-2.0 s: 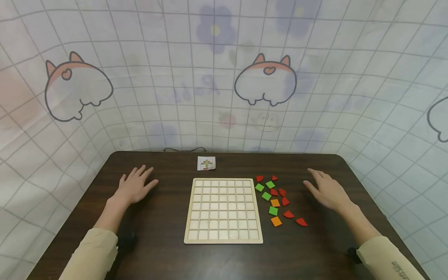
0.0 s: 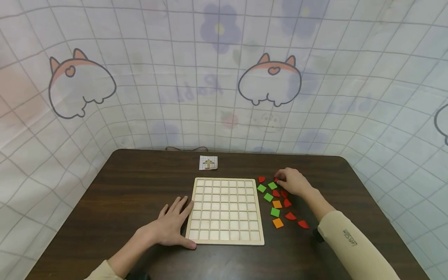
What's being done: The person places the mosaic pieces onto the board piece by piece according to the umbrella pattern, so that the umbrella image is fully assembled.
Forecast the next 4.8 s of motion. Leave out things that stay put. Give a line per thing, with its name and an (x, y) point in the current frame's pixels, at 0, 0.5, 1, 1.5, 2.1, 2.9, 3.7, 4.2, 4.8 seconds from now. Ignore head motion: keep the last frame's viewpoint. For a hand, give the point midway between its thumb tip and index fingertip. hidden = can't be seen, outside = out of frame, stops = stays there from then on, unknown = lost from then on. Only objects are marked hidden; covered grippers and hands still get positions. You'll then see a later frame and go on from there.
red triangle piece: (276, 180) (275, 180) (270, 175) (251, 176) (236, 180) (227, 183) stops
right hand: (273, 178) (274, 179) (267, 175) (250, 176) (235, 180) (227, 181) (227, 179) (243, 174) (259, 172)

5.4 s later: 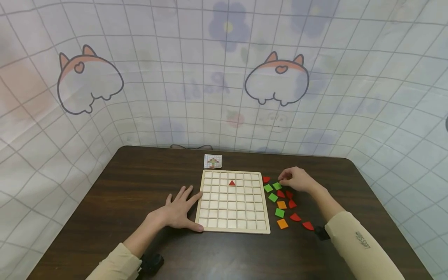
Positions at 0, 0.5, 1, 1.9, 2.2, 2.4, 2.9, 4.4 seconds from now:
red quarter-circle piece: (288, 194) (288, 195) (289, 193) (287, 193) (288, 193) (288, 191) (280, 185) (241, 186)
right hand: (276, 180) (282, 188) (286, 190) (285, 192) (286, 191) (286, 190) (277, 185) (240, 185)

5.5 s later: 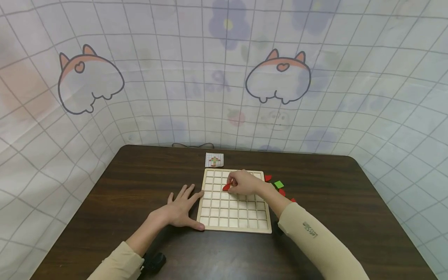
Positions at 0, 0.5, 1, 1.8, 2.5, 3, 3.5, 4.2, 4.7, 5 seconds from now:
green square piece: (279, 184) (279, 184) (279, 184) (279, 184) (279, 184) (279, 184) (279, 184) (279, 182) (273, 180) (267, 180)
right hand: (227, 186) (226, 185) (227, 186) (245, 182) (267, 180) (276, 181) (277, 182) (277, 181) (273, 180) (267, 179)

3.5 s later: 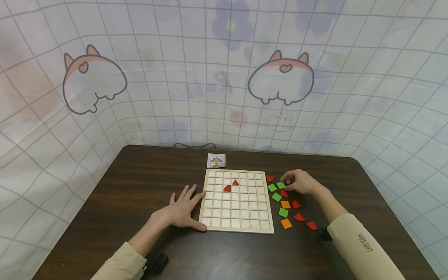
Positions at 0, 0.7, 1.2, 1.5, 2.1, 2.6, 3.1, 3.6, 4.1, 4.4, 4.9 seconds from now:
green square piece: (281, 185) (281, 183) (275, 181) (269, 181) (257, 182) (246, 185) (240, 188) (236, 188) stops
right hand: (279, 183) (279, 182) (274, 181) (269, 180) (257, 181) (247, 184) (240, 186) (236, 187) (237, 186) (244, 184) (259, 180)

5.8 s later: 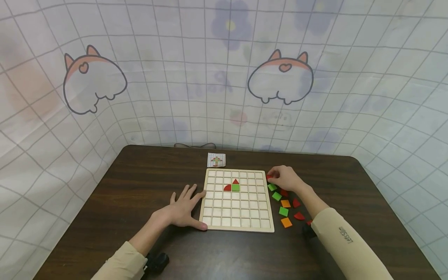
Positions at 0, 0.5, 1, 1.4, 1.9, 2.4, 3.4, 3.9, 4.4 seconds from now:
red quarter-circle piece: (270, 177) (269, 177) (271, 177) (270, 177) (272, 176) (265, 177) (245, 183) (243, 186) (244, 188)
right hand: (266, 176) (266, 176) (268, 175) (267, 176) (267, 175) (259, 177) (241, 184) (240, 186) (250, 186)

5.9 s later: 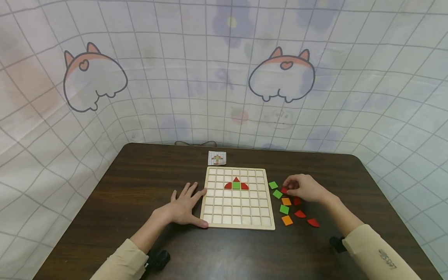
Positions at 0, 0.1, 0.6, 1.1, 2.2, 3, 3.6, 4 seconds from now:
red quarter-circle piece: (284, 191) (285, 190) (286, 189) (289, 189) (285, 186) (258, 183) (238, 186) (226, 190)
right hand: (282, 187) (282, 187) (282, 188) (287, 184) (283, 186) (257, 184) (238, 187) (226, 190)

